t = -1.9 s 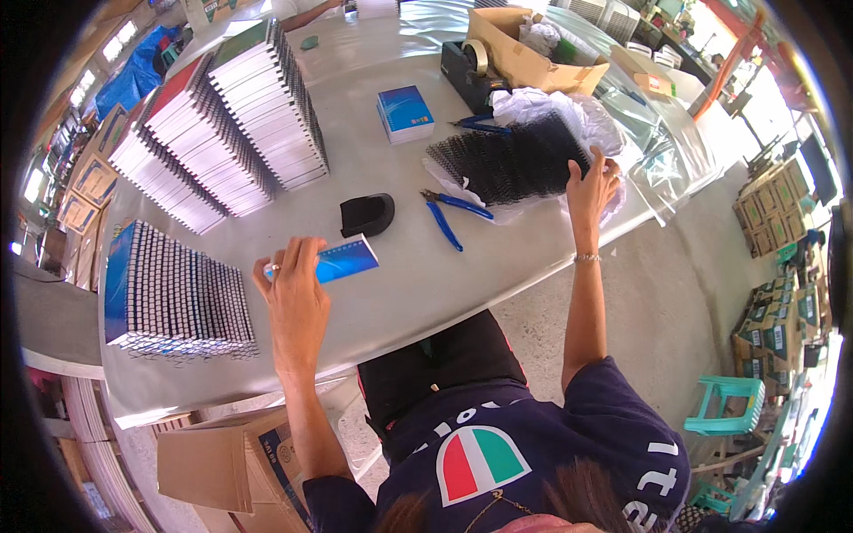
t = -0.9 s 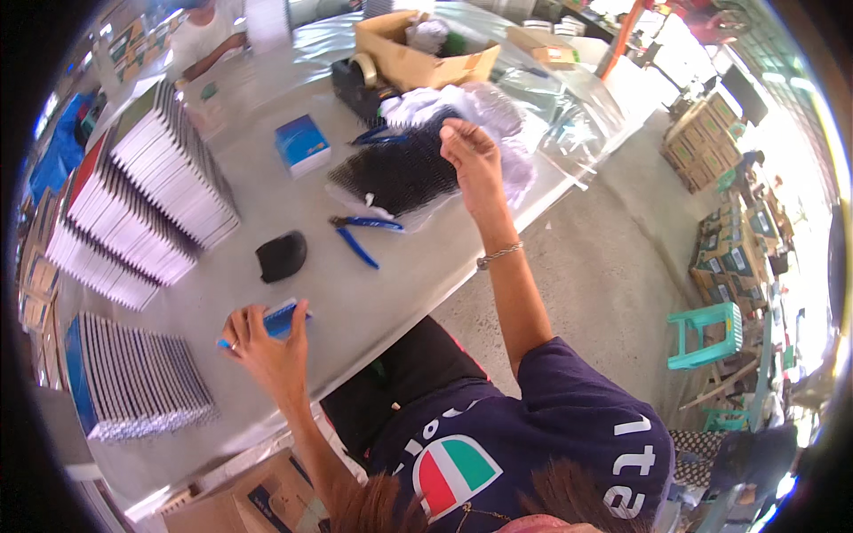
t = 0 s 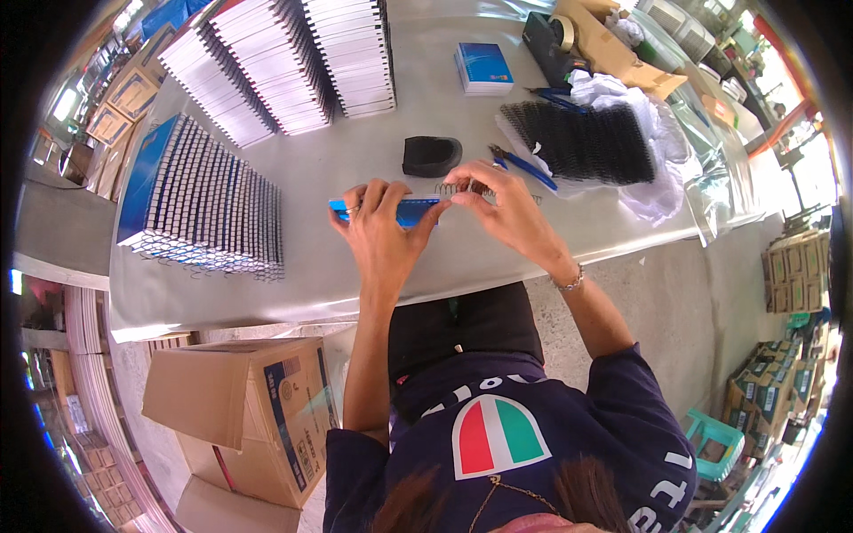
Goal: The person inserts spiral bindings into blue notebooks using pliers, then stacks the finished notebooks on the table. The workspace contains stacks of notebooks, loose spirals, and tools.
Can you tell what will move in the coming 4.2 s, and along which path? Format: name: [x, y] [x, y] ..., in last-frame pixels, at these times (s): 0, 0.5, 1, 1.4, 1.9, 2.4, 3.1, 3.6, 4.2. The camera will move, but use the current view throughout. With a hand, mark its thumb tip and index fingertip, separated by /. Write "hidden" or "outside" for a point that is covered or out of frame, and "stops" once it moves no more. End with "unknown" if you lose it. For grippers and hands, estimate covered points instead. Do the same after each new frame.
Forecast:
blue notebook: [397, 211] [395, 210] [386, 212] [378, 220] [379, 229] [385, 224] [389, 231] [396, 225] [401, 229]
black spiral coil: [473, 191] [479, 195] [491, 195] [468, 224] [465, 245] [459, 247] [464, 239] [445, 221] [430, 229]
black rubber pad: [431, 156] [431, 156] [431, 156] [423, 157] [445, 182] [441, 206] [452, 179] [425, 197] [422, 200]
left hand: [439, 206]/[407, 200] [426, 201]/[408, 191] [411, 204]/[359, 184] [394, 224]/[341, 204] [405, 236]/[341, 192] [412, 235]/[347, 186] [413, 236]/[341, 178] [408, 233]/[351, 178] [411, 234]/[362, 175]
right hand: [457, 200]/[453, 185] [452, 194]/[453, 186] [439, 200]/[439, 188] [405, 177]/[421, 131] [471, 189]/[425, 168] [442, 232]/[431, 203] [433, 188]/[445, 177] [423, 187]/[443, 194] [417, 172]/[422, 203]

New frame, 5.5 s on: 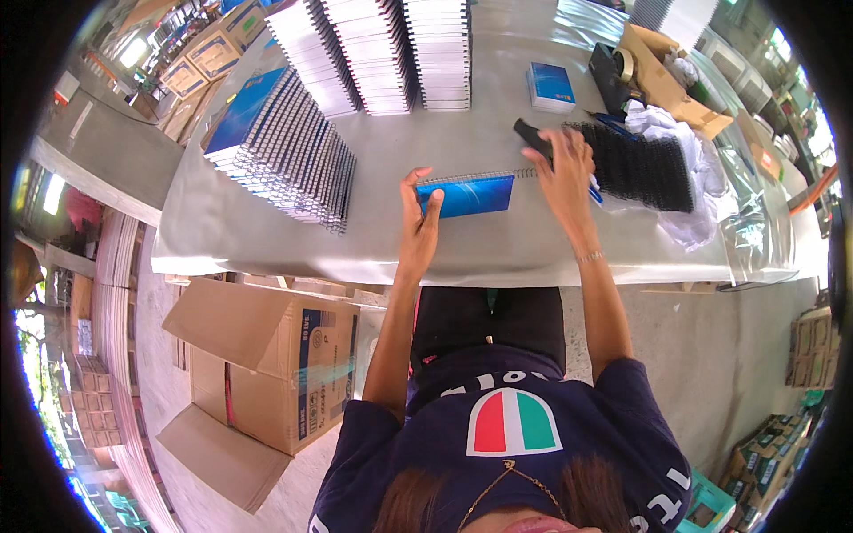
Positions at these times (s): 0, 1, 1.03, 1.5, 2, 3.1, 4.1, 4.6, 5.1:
blue notebook: [465, 196] [477, 198] [477, 199] [476, 199] [473, 198] [237, 108] [246, 99] stops
black spiral coil: [477, 175] [472, 181] [472, 182] [472, 181] [471, 184] [210, 102] [218, 108] stops
blue-handled pliers: [593, 191] [468, 232] [463, 235] [458, 246] [484, 253] [564, 192] [565, 193] [564, 181] [569, 189]
left hand: [443, 190]/[431, 176] [444, 208]/[442, 196] [443, 209]/[441, 196] [438, 219]/[440, 205] [438, 216]/[436, 200] [197, 131]/[203, 139] [278, 93]/[225, 79] [411, 166]/[381, 96] [448, 263]/[445, 233]
right hand: [520, 158]/[544, 134] [468, 246]/[475, 209] [465, 250]/[470, 213] [459, 260]/[456, 226] [490, 237]/[474, 230] [554, 192]/[556, 176] [554, 195]/[556, 179] [551, 172]/[555, 152] [552, 93]/[560, 101]

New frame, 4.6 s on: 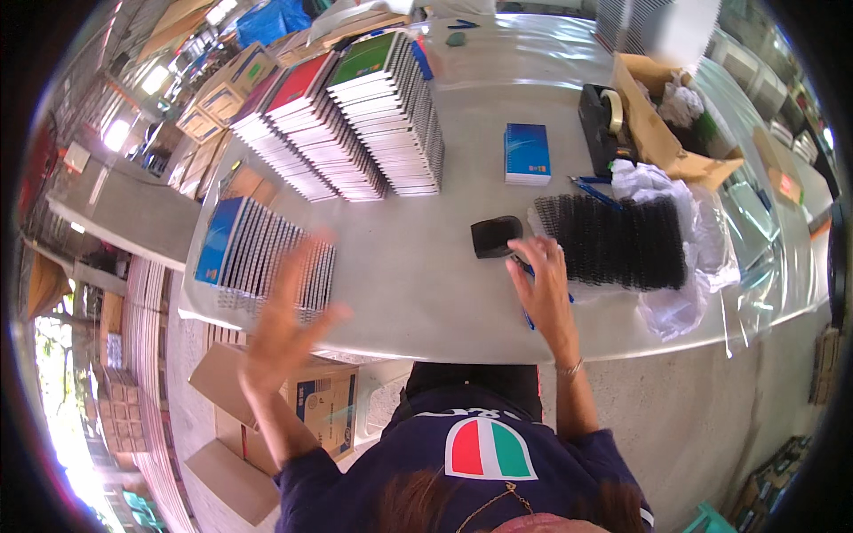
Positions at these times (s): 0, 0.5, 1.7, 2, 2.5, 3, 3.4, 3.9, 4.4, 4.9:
blue notebook: [528, 149] [526, 148] [452, 274] [409, 278] [413, 282] [418, 287] [417, 283] stops
left hand: [345, 310]/[314, 242] [412, 355]/[408, 329] [434, 280]/[434, 262] [412, 281]/[423, 270] [454, 290]/[425, 280] [457, 288]/[434, 281] [461, 286]/[439, 279] [456, 283]/[444, 273] stops
right hand: [512, 262]/[516, 241] [531, 151]/[542, 156] [454, 300]/[460, 271] [652, 245]/[665, 231] [659, 263]/[671, 247] [667, 261]/[675, 248] [671, 260]/[679, 257] [665, 258]/[677, 256] [659, 259]/[667, 250] [670, 257]/[676, 251]

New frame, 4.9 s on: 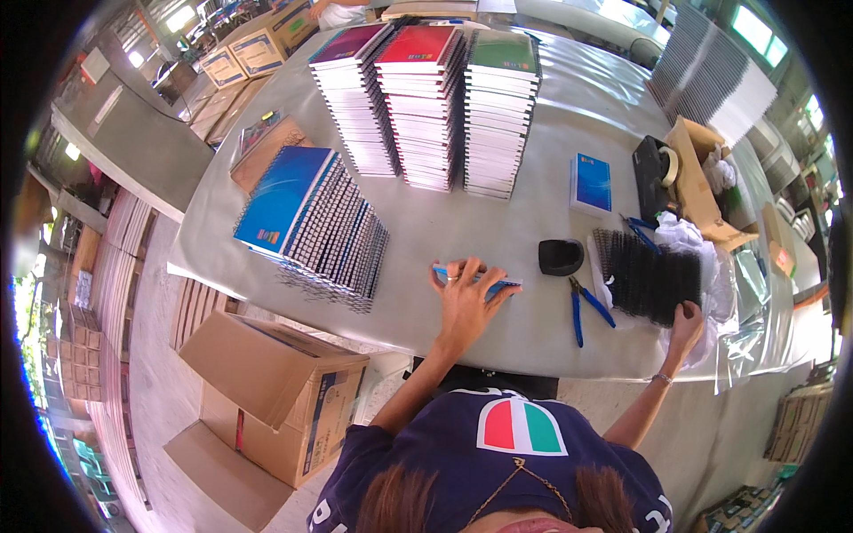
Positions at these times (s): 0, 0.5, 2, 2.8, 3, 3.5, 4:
black spiral coil: hidden hidden [536, 291] [535, 293] [541, 293] [554, 295] [540, 284]
left hand: [515, 292]/[500, 279] [514, 292]/[503, 281] [512, 296]/[506, 284] [509, 293]/[509, 282] [503, 290]/[506, 277] [498, 280]/[504, 266] [496, 282]/[502, 258]
right hand: [682, 305]/[687, 301] [675, 278]/[687, 264] [529, 298]/[525, 285] [531, 298]/[528, 285] [526, 290]/[529, 282] [514, 281]/[523, 278] [519, 281]/[525, 274]

